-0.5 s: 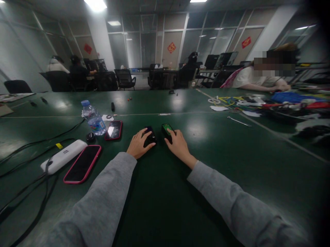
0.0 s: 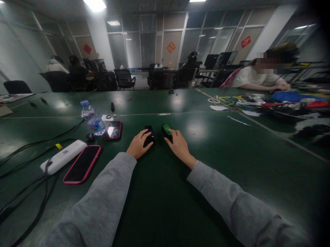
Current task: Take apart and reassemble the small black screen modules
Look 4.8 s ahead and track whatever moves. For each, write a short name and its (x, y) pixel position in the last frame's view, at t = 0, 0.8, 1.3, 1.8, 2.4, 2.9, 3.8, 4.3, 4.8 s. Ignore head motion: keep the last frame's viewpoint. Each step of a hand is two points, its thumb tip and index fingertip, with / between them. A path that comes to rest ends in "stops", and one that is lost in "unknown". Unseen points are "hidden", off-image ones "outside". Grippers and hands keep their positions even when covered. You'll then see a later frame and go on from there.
black module cover: (149, 135) (149, 135) (149, 135) (149, 135) (149, 135) (149, 136) (149, 129) stops
black module cover: (167, 133) (168, 132) (172, 131) (170, 132) (170, 131) (169, 131) (175, 126) (175, 126) (177, 121)
right hand: (167, 138)/(169, 130) (167, 136)/(170, 130) (176, 131)/(177, 131) (173, 132)/(177, 128) (176, 130)/(176, 132) (169, 136)/(172, 126) (174, 131)/(178, 123) (173, 131)/(178, 122) (175, 128)/(181, 118)

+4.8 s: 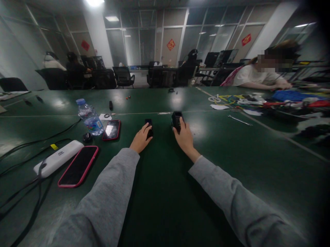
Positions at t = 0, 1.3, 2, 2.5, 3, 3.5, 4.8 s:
black module cover: (149, 128) (149, 128) (149, 126) (139, 121) (136, 127) stops
black module cover: (177, 121) (161, 127) stops
left hand: (152, 137)/(152, 126) (153, 136)/(153, 126) (153, 132)/(153, 124) (143, 129)/(142, 120) (142, 132)/(139, 125) (146, 135)/(149, 130) (134, 133)/(139, 124)
right hand: (175, 128)/(181, 117) (161, 132)/(164, 123) stops

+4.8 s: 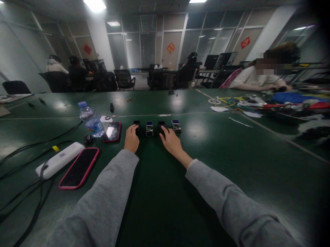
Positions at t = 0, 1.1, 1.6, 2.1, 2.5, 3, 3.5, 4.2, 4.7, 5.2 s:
left hand: (134, 135)/(139, 126) (138, 136)/(146, 129) (141, 138)/(149, 131) (141, 138)/(149, 130) (141, 138)/(149, 130) (142, 138)/(149, 131) (143, 138)/(150, 131) (144, 139)/(151, 131) (137, 135)/(142, 127) (134, 135)/(138, 127)

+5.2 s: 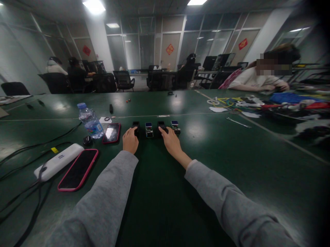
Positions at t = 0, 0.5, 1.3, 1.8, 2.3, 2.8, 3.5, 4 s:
left hand: (133, 136)/(137, 128) (134, 136)/(137, 129) (137, 136)/(140, 128) (137, 136)/(140, 129) (138, 136)/(141, 129) (142, 139)/(149, 136) (143, 139)/(148, 137) (141, 138)/(146, 135)
right hand: (164, 134)/(160, 127) (163, 134)/(161, 126) (174, 131)/(175, 126) stops

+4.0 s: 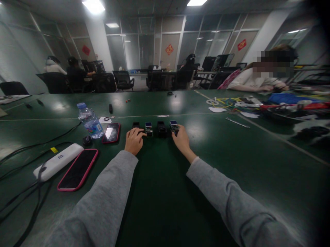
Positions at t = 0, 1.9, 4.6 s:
circuit board with small screen: (174, 127) outside hidden
right hand: (174, 133)/(177, 126) (251, 145)/(260, 130) unknown

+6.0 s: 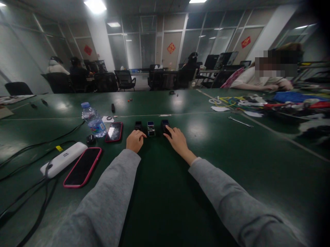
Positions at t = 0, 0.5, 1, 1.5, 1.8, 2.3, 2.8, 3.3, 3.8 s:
right hand: (166, 133)/(167, 126) (166, 133)/(166, 126) (166, 132)/(166, 126) (166, 133)/(166, 126) (166, 133)/(167, 126) (165, 134)/(166, 126) (167, 133)/(166, 126) (167, 133)/(166, 126) (155, 142)/(152, 131)

